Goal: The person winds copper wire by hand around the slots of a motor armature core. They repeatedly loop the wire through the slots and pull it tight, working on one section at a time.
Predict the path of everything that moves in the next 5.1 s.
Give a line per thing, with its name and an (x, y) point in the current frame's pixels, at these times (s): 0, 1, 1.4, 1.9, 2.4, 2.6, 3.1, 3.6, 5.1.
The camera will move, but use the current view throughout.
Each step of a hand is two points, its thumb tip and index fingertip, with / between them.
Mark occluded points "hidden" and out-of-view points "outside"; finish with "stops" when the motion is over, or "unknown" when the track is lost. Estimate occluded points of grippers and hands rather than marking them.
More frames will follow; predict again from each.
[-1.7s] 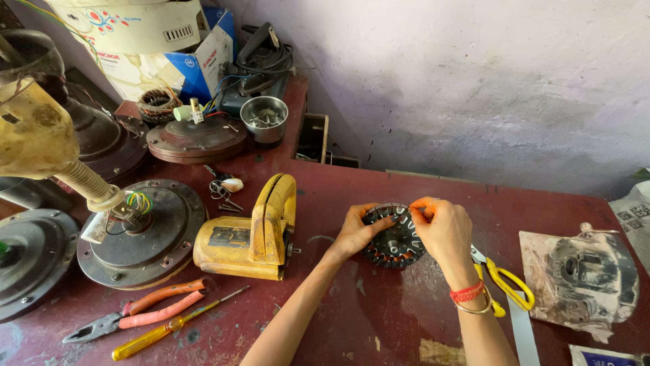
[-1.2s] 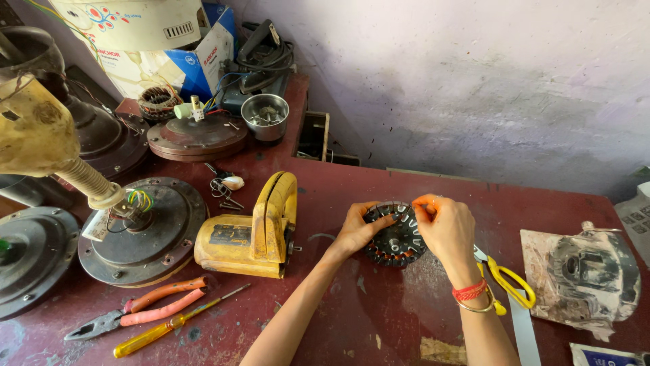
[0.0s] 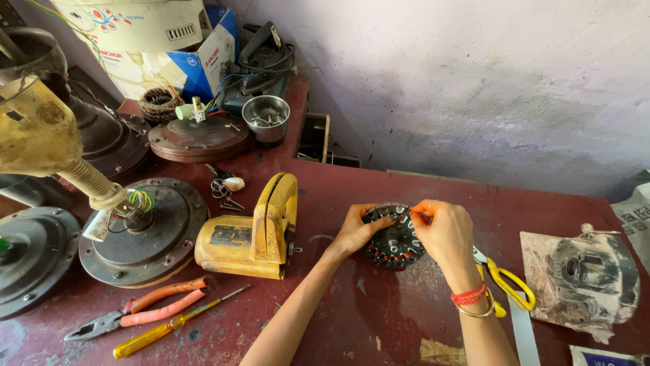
thin copper wire strand: (410, 210) (409, 235) (412, 236) (432, 234) (432, 172) (429, 166) (430, 166) (427, 165) (424, 180)
left hand: (392, 218)/(394, 216) (399, 236)/(396, 209) (397, 219)/(387, 202) (389, 216)/(387, 197) (390, 216)/(389, 198) (389, 216)/(393, 197) (392, 216)/(400, 194) (393, 219)/(397, 187) (391, 219)/(393, 195)
right hand: (414, 213)/(415, 208) (412, 239)/(414, 234) (414, 239)/(413, 233) (439, 242)/(437, 247) (445, 194)/(436, 173) (438, 193)/(431, 166) (438, 193)/(432, 166) (436, 195)/(430, 167) (428, 199)/(420, 172)

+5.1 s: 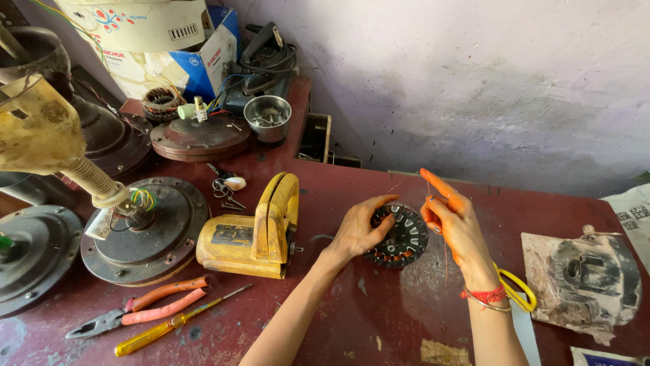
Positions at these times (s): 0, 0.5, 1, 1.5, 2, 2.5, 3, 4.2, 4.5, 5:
thin copper wire strand: (426, 180) (423, 184) (419, 189) (414, 196) (412, 199) (417, 198) (422, 200) (410, 206) (414, 201) (419, 199)
left hand: (392, 219)/(394, 195) (394, 218)/(396, 202) (395, 217)/(395, 208) (393, 213)/(394, 207) (392, 213)/(393, 208) (390, 212)/(392, 208) (394, 218)/(397, 210) (394, 230)/(394, 220) (395, 227)/(391, 223) (394, 228)/(391, 214)
right hand: (430, 199)/(421, 172) (426, 203)/(416, 176) (424, 209)/(415, 180) (420, 212)/(408, 186) (418, 212)/(406, 188) (419, 208)/(411, 190) (423, 204)/(422, 193) (411, 210)/(410, 199) (418, 205)/(417, 201) (422, 200)/(419, 193)

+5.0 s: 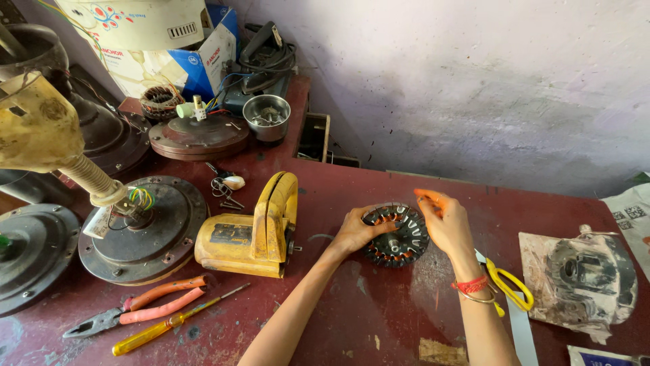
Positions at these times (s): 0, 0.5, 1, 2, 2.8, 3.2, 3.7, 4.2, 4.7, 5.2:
thin copper wire strand: (419, 198) (415, 200) (413, 209) (413, 247) (430, 190) (427, 239) (429, 255) (427, 251) (433, 214) (423, 182)
left hand: (394, 227)/(391, 214) (396, 227)/(391, 205) (395, 226)/(393, 222) (401, 229)/(392, 204) (387, 216)/(390, 193) (388, 218)/(397, 197) (391, 218)/(394, 198) (399, 222)/(395, 204) (395, 223)/(391, 211) (394, 223)/(390, 210)
right hand: (423, 200)/(420, 192) (417, 202)/(414, 187) (417, 210)/(416, 181) (421, 249)/(410, 228) (455, 204)/(439, 186) (414, 196)/(422, 162) (413, 193)/(401, 182) (421, 195)/(407, 187) (444, 188)/(442, 177) (443, 185)/(435, 166)

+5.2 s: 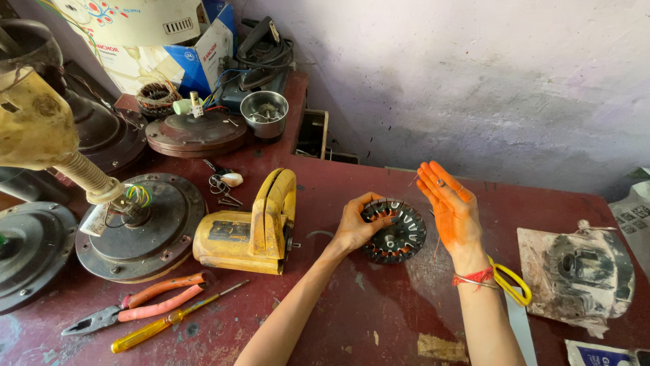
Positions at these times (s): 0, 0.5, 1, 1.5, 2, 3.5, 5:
thin copper wire strand: (421, 180) (424, 187) (389, 225) (384, 219) (386, 219) (417, 231) (414, 229)
left hand: (393, 221)/(389, 208) (392, 218)/(388, 207) (389, 217)/(389, 203) (395, 225)/(385, 197) (391, 212)/(385, 196) (378, 206)/(388, 194) (392, 209)/(394, 187)
right hand: (442, 183)/(433, 163) (436, 189)/(435, 176) (399, 229)/(393, 220) (395, 226)/(388, 218) (397, 224)/(388, 217) (409, 203)/(405, 165) (412, 201)/(402, 175)

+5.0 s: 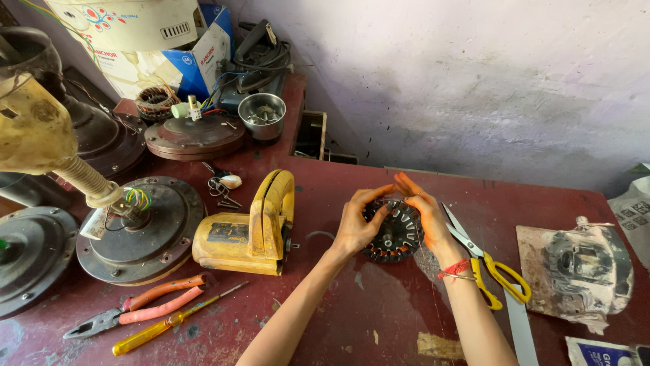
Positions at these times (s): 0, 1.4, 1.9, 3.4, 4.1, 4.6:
thin copper wire strand: (412, 228) (404, 238) (403, 243) (401, 198) (404, 194) (405, 195)
left hand: (390, 208)/(391, 186) (389, 207)/(387, 185) (384, 209)/(384, 186) (388, 209)/(393, 200) (383, 208)/(382, 196) (384, 207)/(386, 194)
right hand: (410, 200)/(399, 175) (407, 197)/(394, 184) (408, 194)/(404, 183) (406, 197)/(400, 187) (409, 193)/(409, 186) (409, 194)/(409, 188)

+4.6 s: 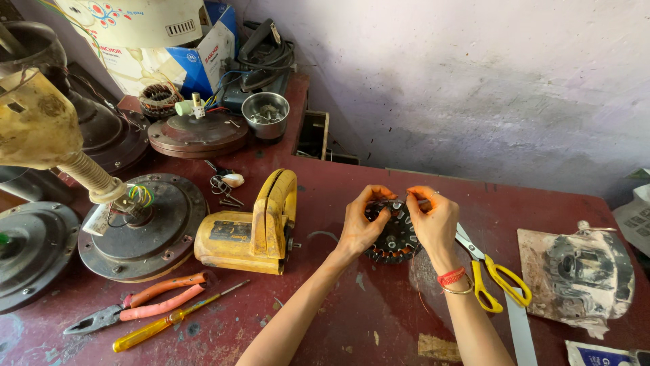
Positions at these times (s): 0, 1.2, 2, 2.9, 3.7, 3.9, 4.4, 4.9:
thin copper wire strand: (408, 196) (406, 192) (398, 205) (400, 195) (423, 255) (424, 261) (417, 261) (407, 214)
left hand: (387, 208)/(389, 195) (389, 217)/(397, 194) (396, 215)/(394, 190) (394, 214)/(394, 197) (393, 216)/(391, 210) stops
right hand: (412, 195)/(412, 190) (412, 195)/(409, 187) (405, 208)/(401, 201) (403, 196)/(403, 191) (413, 201)/(408, 192) (421, 201)/(415, 192) (417, 201)/(418, 200) (413, 219)/(412, 216)

